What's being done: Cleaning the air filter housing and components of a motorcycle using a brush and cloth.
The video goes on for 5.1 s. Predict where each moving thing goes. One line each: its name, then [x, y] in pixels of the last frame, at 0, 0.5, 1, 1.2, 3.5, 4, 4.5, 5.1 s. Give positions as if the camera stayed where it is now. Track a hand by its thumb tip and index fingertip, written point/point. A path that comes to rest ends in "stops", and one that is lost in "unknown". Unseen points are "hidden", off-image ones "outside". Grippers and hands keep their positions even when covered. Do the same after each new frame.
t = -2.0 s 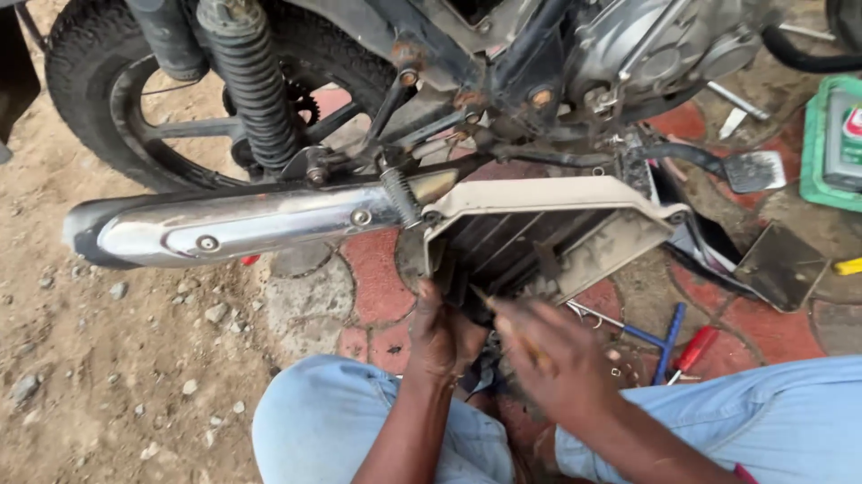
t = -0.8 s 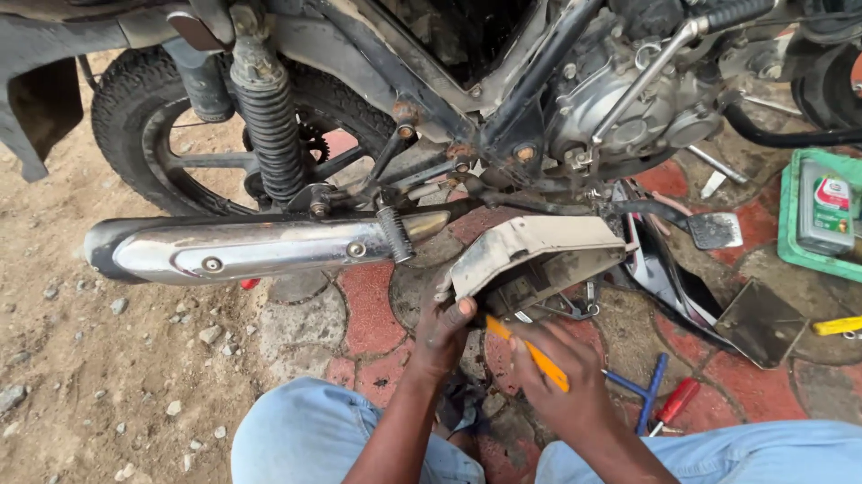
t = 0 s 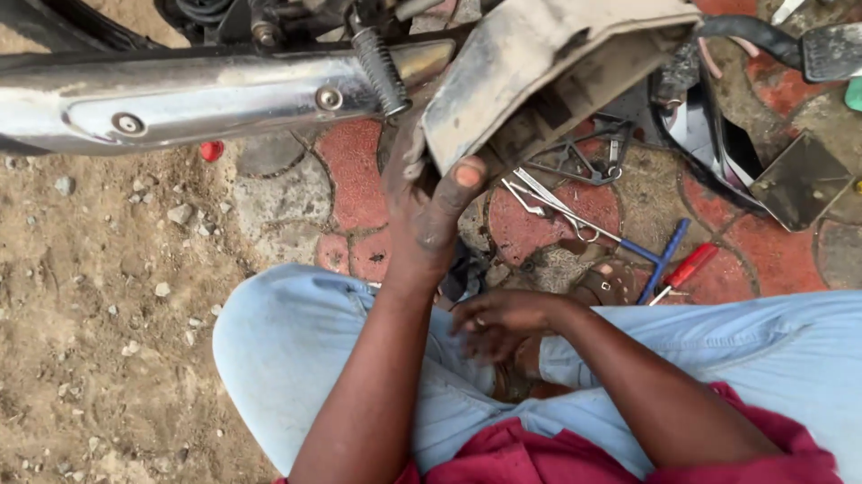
dusty plastic air filter cover: [552, 83] [556, 120] [570, 107] [617, 68] hidden [517, 139] [479, 196] [546, 136]
orange-handled brush: [448, 208] [410, 197] stops
dark blue cleaning cloth: [465, 273] [465, 273] [454, 296] [484, 255] hidden hidden hidden outside
left hand: [467, 170]/[453, 104] [501, 184]/[474, 125] [491, 175]/[474, 123] [515, 171]/[492, 115] unknown
right hand: [479, 328]/[468, 331] [492, 335]/[468, 317] [468, 300]/[448, 258] [486, 251]/[478, 238] unknown

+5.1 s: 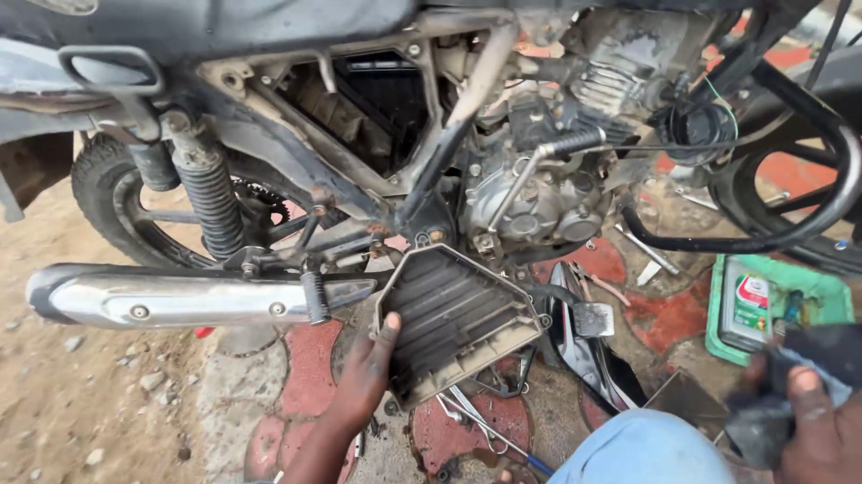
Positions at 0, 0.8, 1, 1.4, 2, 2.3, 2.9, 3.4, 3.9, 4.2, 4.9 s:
dusty plastic air filter cover: [455, 323] [409, 363] [397, 359] [406, 364] [390, 350] [383, 342] [347, 328] [305, 313] [320, 322] [352, 331] [388, 342]
dark blue cleaning cloth: [795, 390] [391, 353] [394, 360] [393, 358] [384, 409] [389, 414] [451, 390] [403, 366] [412, 390] [410, 427] [376, 440]
left hand: [391, 318]/[382, 300] [358, 364]/[364, 343] [362, 364]/[365, 345] [366, 367]/[355, 346] [367, 364]/[341, 339] [346, 354]/[328, 334] [309, 348]/[290, 326] [266, 346]/[240, 326] [282, 346]/[263, 322] [317, 353]/[294, 329] [352, 361]/[334, 333]
right hand: [791, 367]/[772, 360] [384, 414]/[371, 380] [401, 388]/[383, 360] [391, 390]/[392, 363] [381, 456]/[381, 419] [396, 432]/[383, 418] [451, 407]/[447, 391] [442, 379]/[439, 357] [449, 364]/[431, 361] [414, 387]/[418, 375] [382, 439]/[383, 425]

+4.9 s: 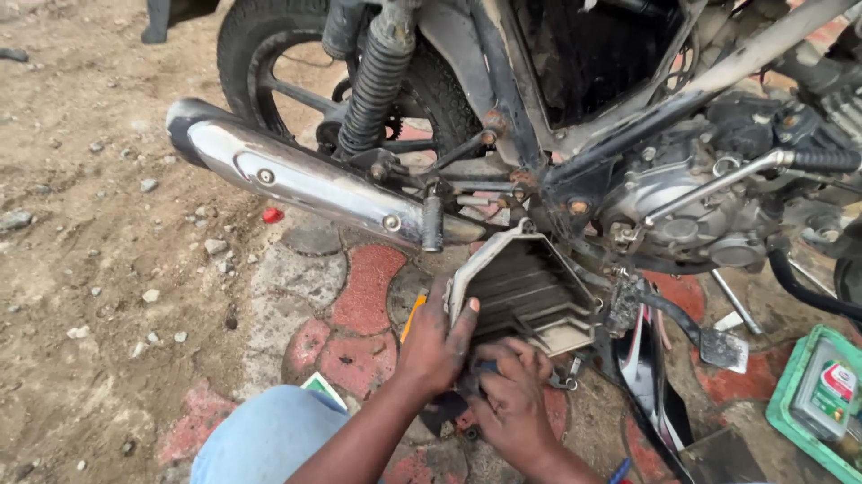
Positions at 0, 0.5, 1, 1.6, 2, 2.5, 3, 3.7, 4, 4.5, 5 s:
dusty plastic air filter cover: [519, 298] [504, 282] [472, 277] [504, 299] [510, 292] [512, 304] [491, 290] [470, 317] [477, 322] [481, 313] [487, 316]
dark blue cleaning cloth: [465, 390] [481, 355] [527, 403] [477, 370] [483, 359] [475, 378] [492, 354] [501, 354] [485, 402] [494, 362] [500, 369]
left hand: [477, 306]/[455, 271] [468, 301]/[440, 275] [439, 296]/[410, 256] [473, 326]/[445, 267] [470, 320]/[449, 272] [463, 319]/[447, 269] [451, 308]/[426, 276] [449, 320]/[422, 276] [441, 322]/[425, 272] [443, 308]/[427, 279] [446, 312]/[431, 278]
right hand: [471, 392]/[475, 378] [483, 388]/[486, 367] [555, 378]/[549, 355] [484, 385]/[491, 352] [498, 374]/[497, 340] [494, 388]/[485, 368] [497, 369]/[494, 357] [483, 374]/[494, 355] [492, 361]/[491, 374] [498, 364]/[502, 360] [504, 374]/[496, 355]

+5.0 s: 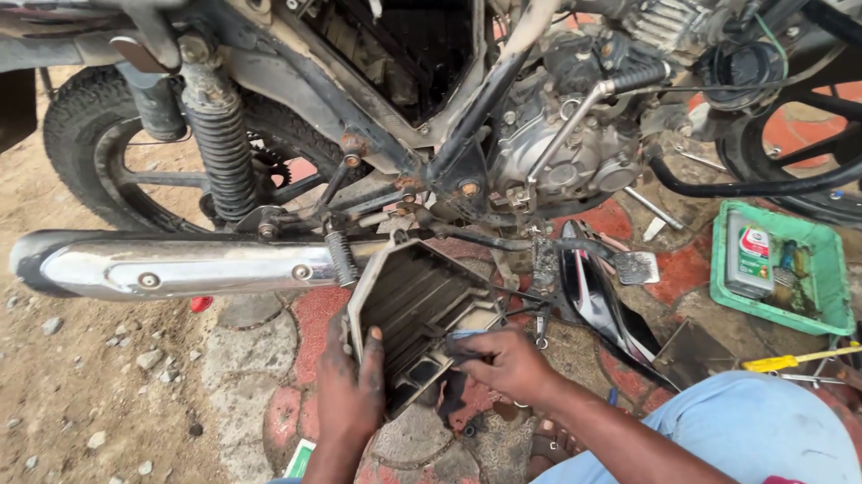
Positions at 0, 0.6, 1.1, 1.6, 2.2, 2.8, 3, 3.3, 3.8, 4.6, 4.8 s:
dusty plastic air filter cover: [422, 323] [408, 309] [418, 322] [420, 323] [425, 315] [419, 316] [404, 303] [423, 324] [467, 347] [464, 352] [434, 339]
dark blue cleaning cloth: [458, 363] [487, 334] [449, 355] [448, 383] [464, 362] [461, 356] [460, 368] [466, 314] [460, 354] [468, 336] [489, 373]
left hand: [379, 335]/[357, 307] [360, 324]/[336, 294] [393, 339]/[354, 299] [386, 342]/[355, 301] [385, 335]/[356, 303] [383, 332]/[353, 300] [356, 324]/[336, 301] [392, 327]/[376, 325] [430, 346]/[416, 335] [445, 348]/[408, 324] [406, 332]/[379, 333]
right hand: [463, 367]/[451, 352] [479, 337]/[471, 315] [469, 345]/[469, 310] [475, 346]/[459, 324] [484, 339]/[467, 320] [472, 338]/[460, 314] [484, 331]/[474, 316] [482, 323]/[482, 261] [446, 361]/[440, 340] [480, 349]/[477, 329] [492, 383]/[473, 359]

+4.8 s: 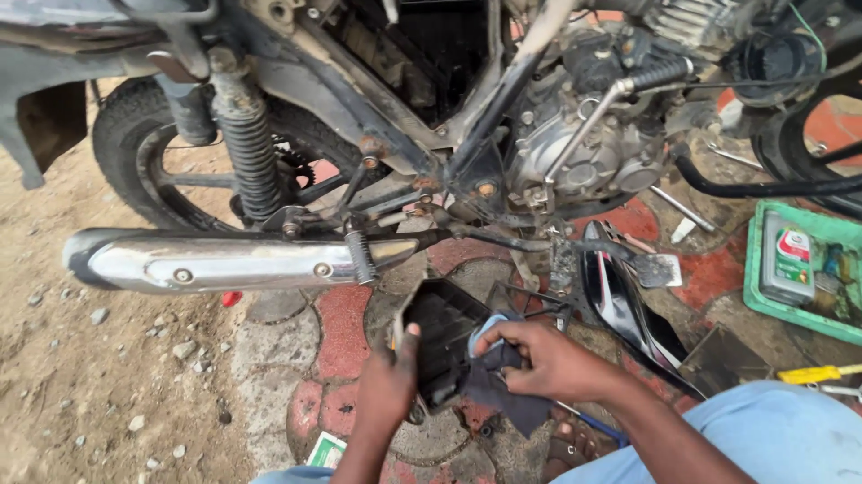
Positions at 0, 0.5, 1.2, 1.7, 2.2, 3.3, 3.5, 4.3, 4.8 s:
dusty plastic air filter cover: [447, 343] [437, 365] [468, 347] [443, 355] [455, 328] [429, 348] [431, 340] [432, 336] [445, 359]
dark blue cleaning cloth: [501, 376] [491, 371] [512, 315] [470, 336] [442, 359] [442, 379] [489, 331] [434, 422] [468, 283]
left hand: [418, 336]/[393, 336] [428, 343]/[409, 325] [396, 335]/[419, 363] [385, 338]/[406, 378] [358, 333]/[400, 341] [355, 356]/[377, 345] [356, 364]/[374, 352] [367, 345]/[391, 340] [375, 346]/[393, 344]
right hand: [504, 387]/[485, 363] [480, 352]/[479, 345] [520, 278]/[520, 281] [465, 305]/[474, 322] [430, 362]/[444, 360] [449, 347]/[457, 341] [466, 332]/[475, 327] [439, 336]/[447, 336] [460, 291]/[462, 288]

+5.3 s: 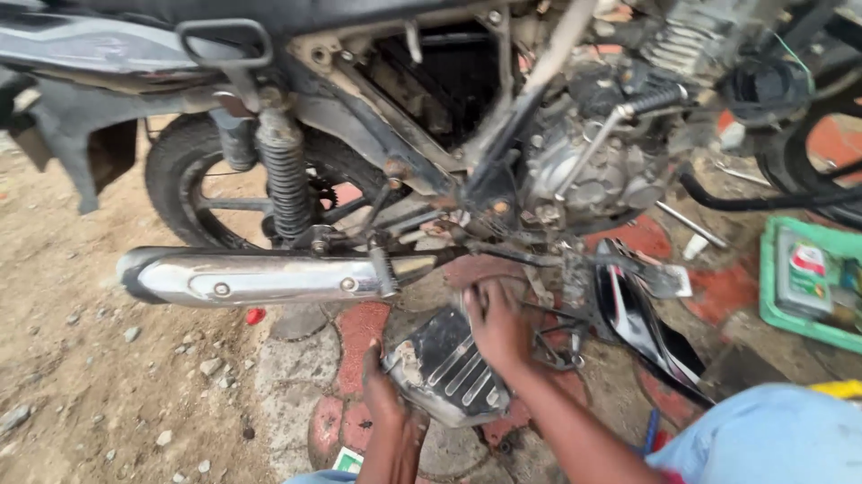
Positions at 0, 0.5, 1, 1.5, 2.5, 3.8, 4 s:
dusty plastic air filter cover: [451, 366] [415, 372] [473, 416] [433, 368] [418, 351] [443, 349] [444, 349]
dark blue cleaning cloth: [478, 298] [401, 338] [454, 372] [475, 403] [425, 366] [527, 349] [521, 332]
left hand: [377, 341]/[403, 333] [402, 331]/[427, 332] [433, 327]/[463, 346] [377, 313]/[413, 315] [364, 314]/[395, 328] [358, 337]/[390, 327] [370, 350]/[403, 333]
right hand: [475, 299]/[487, 299] [421, 357]/[417, 326] [446, 390]/[446, 360] [444, 374]/[442, 359] [419, 378]/[411, 353] [553, 334]/[537, 325] [515, 329]/[512, 312]

